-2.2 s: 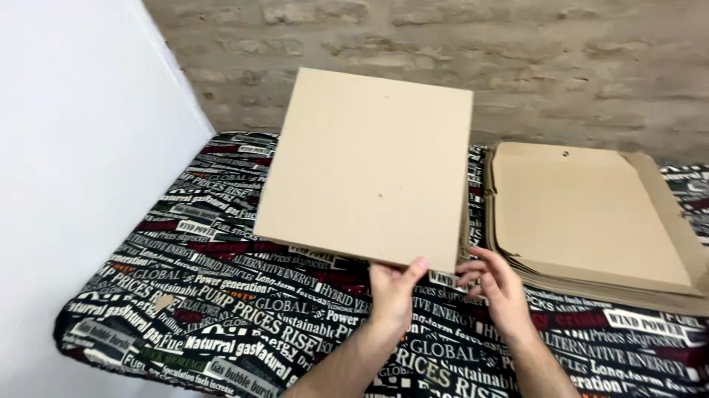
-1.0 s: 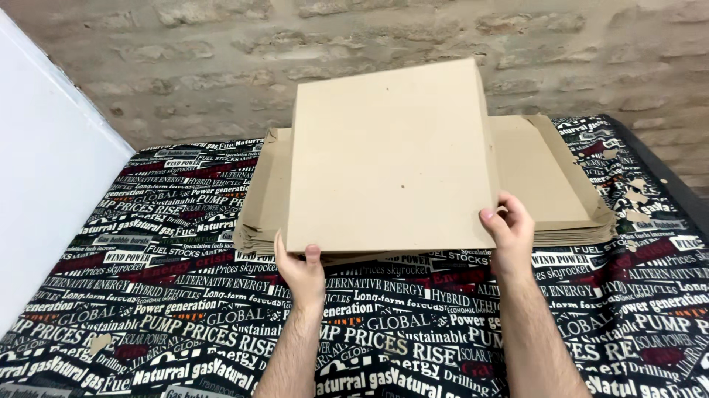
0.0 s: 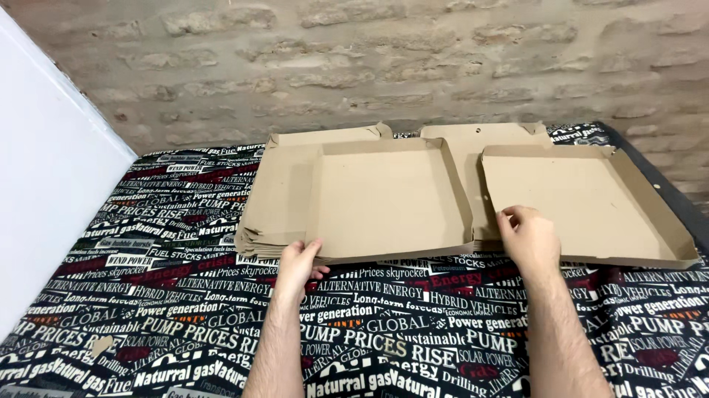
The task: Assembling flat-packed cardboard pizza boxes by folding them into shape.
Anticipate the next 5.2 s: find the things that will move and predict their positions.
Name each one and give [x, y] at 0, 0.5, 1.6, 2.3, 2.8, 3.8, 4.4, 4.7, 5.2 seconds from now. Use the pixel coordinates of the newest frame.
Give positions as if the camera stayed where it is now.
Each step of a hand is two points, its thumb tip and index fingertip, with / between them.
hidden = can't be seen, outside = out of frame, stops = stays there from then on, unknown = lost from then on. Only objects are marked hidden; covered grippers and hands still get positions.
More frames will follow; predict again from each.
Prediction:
cardboard pizza box base: [388, 199] [392, 158] [410, 166] [396, 215] [424, 179] [403, 179] [393, 219] [432, 175] [431, 176]
left hand: [319, 239]/[308, 245] [341, 232]/[336, 235] [333, 236]/[322, 219] [291, 224]/[302, 224] [381, 265]/[363, 244] [336, 237]/[328, 228] [285, 228]/[308, 228] [344, 242]/[340, 238] [386, 270]/[390, 265]
right hand: [500, 216]/[503, 215] [429, 219]/[444, 198] [450, 219]/[459, 211] [478, 206]/[460, 208] [464, 215]/[470, 212] [437, 226]/[447, 211] [467, 218]/[461, 216] [463, 217]/[470, 212] [435, 219]/[443, 212]

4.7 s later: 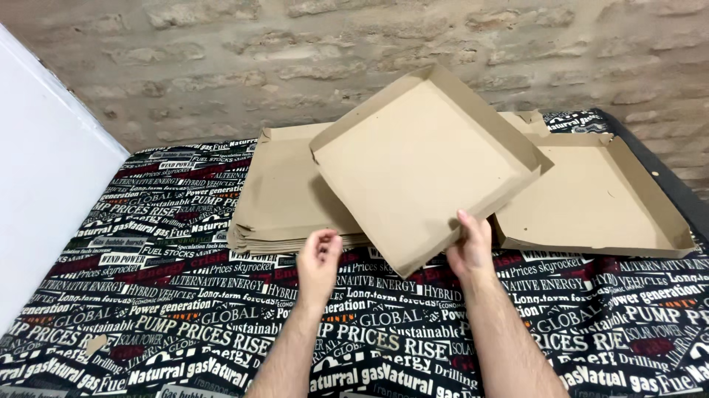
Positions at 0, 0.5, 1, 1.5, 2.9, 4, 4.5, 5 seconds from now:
cardboard pizza box base: [427, 169] [425, 170] [422, 166] [428, 175] [413, 171] [385, 201] [383, 201] [352, 185]
left hand: [339, 238]/[335, 235] [381, 266]/[384, 261] [384, 270]/[391, 262] [348, 244]/[339, 230] [376, 262]/[377, 259] [285, 224]/[276, 220] [289, 223]/[288, 222] [309, 227]/[302, 219]
right hand: [458, 211]/[466, 205] [430, 214]/[438, 207] [432, 214]/[441, 205] [458, 212]/[463, 205] [433, 220]/[438, 211] [479, 210]/[478, 205] [474, 199]/[471, 197] [474, 201]/[462, 191]

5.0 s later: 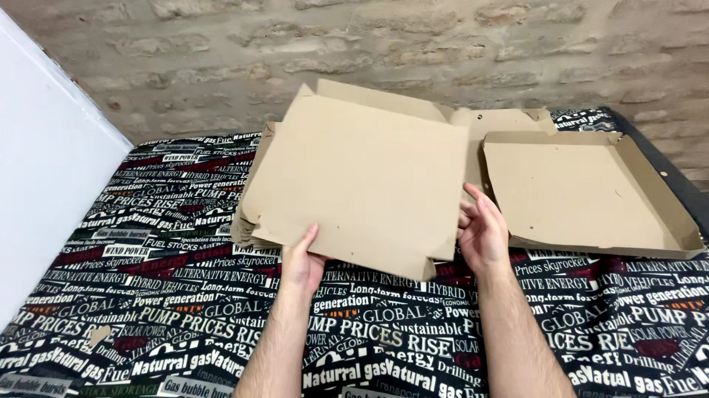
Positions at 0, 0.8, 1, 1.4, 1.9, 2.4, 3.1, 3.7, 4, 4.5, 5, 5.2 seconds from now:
cardboard pizza box lid with holes: [587, 192] [587, 192] [587, 192] [587, 192] [512, 179] [373, 185] [428, 162] [438, 163] [412, 164] [401, 184] [436, 167] [437, 178]
cardboard pizza box base: [357, 179] [318, 176] [293, 170] stops
left hand: [313, 221]/[306, 213] [292, 217]/[296, 228] [306, 220]/[308, 226] [313, 223]/[316, 238] [347, 235]/[354, 240] [336, 229]/[340, 223] [374, 254]/[353, 232] [372, 254]/[366, 251] [343, 234]/[333, 217] [300, 228]/[301, 220] [332, 233]/[328, 228] [393, 268]/[379, 245]
right hand: [479, 198]/[468, 188] [472, 202]/[461, 197] [473, 202]/[462, 198] [495, 218]/[517, 197] [441, 217]/[443, 217] [412, 232]/[423, 234] [440, 214]/[445, 206] [457, 211]/[463, 204] [437, 218]/[439, 208] [521, 203]/[477, 199] [493, 205]/[484, 199] [466, 208]/[470, 205]

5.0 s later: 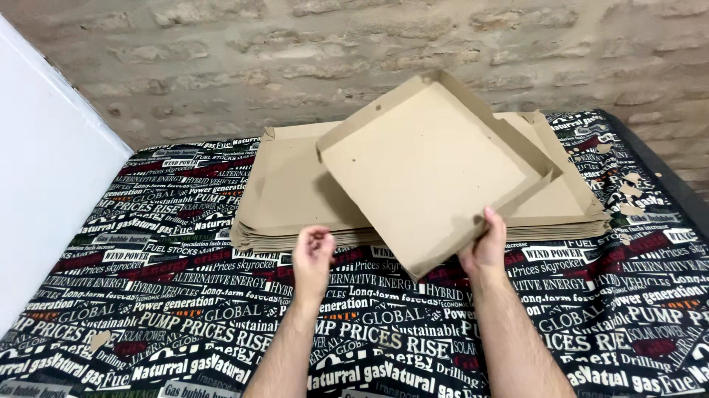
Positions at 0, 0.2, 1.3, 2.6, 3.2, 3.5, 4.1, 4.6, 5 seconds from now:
cardboard pizza box lid with holes: [432, 171] [434, 182] [405, 183] [426, 177] [375, 199] [387, 229] [417, 182] [415, 178] [410, 177]
left hand: [331, 238]/[327, 233] [390, 272]/[376, 249] [330, 235]/[319, 220] [368, 257]/[358, 238] [311, 228]/[311, 227] [310, 236]/[320, 234] [383, 270]/[367, 251] [395, 274]/[394, 271] [349, 245]/[331, 226]
right hand: [489, 209]/[481, 202] [463, 212]/[467, 208] [478, 210]/[438, 191] [463, 213]/[464, 207] [516, 216]/[449, 193] [478, 213]/[471, 217] [465, 211]/[465, 210] [445, 216]/[448, 210] [456, 219]/[458, 206]

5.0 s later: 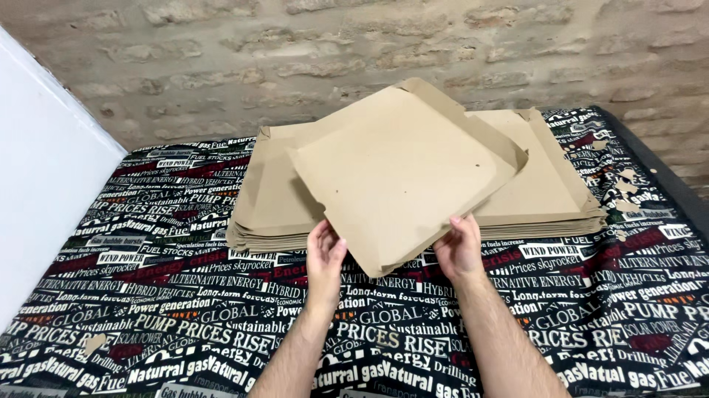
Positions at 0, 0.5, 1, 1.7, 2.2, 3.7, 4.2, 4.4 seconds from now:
cardboard pizza box lid with holes: [407, 175] [382, 199] [362, 200] [361, 168] [312, 192] [391, 250] [519, 146] [511, 170]
left hand: [346, 243]/[327, 224] [325, 242]/[314, 236] [320, 233]/[311, 240] [324, 256]/[320, 212] [292, 236]/[283, 227] [304, 243]/[306, 230] [282, 223]/[305, 223] [286, 224]/[307, 224]
right hand: [453, 216]/[455, 203] [441, 215]/[441, 208] [448, 210]/[447, 208] [443, 211]/[449, 203] [468, 208]/[423, 217] [483, 222]/[482, 222] [539, 204]/[545, 203] [529, 210]/[538, 207]

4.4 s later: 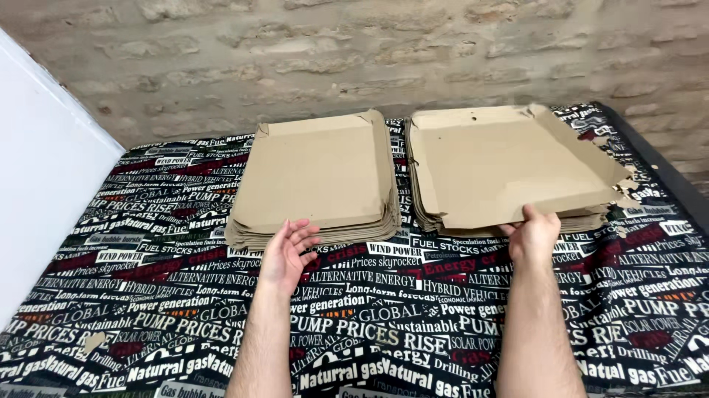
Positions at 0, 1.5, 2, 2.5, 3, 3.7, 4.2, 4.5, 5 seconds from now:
cardboard pizza box base: [311, 171] [311, 171] [311, 171] [311, 171] [311, 171] [311, 171] [332, 165] [340, 169] [370, 197]
left hand: [286, 221]/[307, 221] [394, 288]/[375, 226] [403, 300]/[389, 234] [277, 243]/[327, 210] [398, 284]/[375, 226] [375, 261]/[370, 242] [354, 215]/[355, 213] [347, 224]/[347, 223] [398, 289]/[368, 266]
right hand: [530, 206]/[539, 202] [402, 287]/[402, 230] [411, 294]/[409, 237] [520, 222]/[459, 197] [401, 274]/[405, 227] [407, 263]/[405, 261] [406, 265]/[403, 263] [410, 256]/[407, 256] [435, 213]/[433, 222]

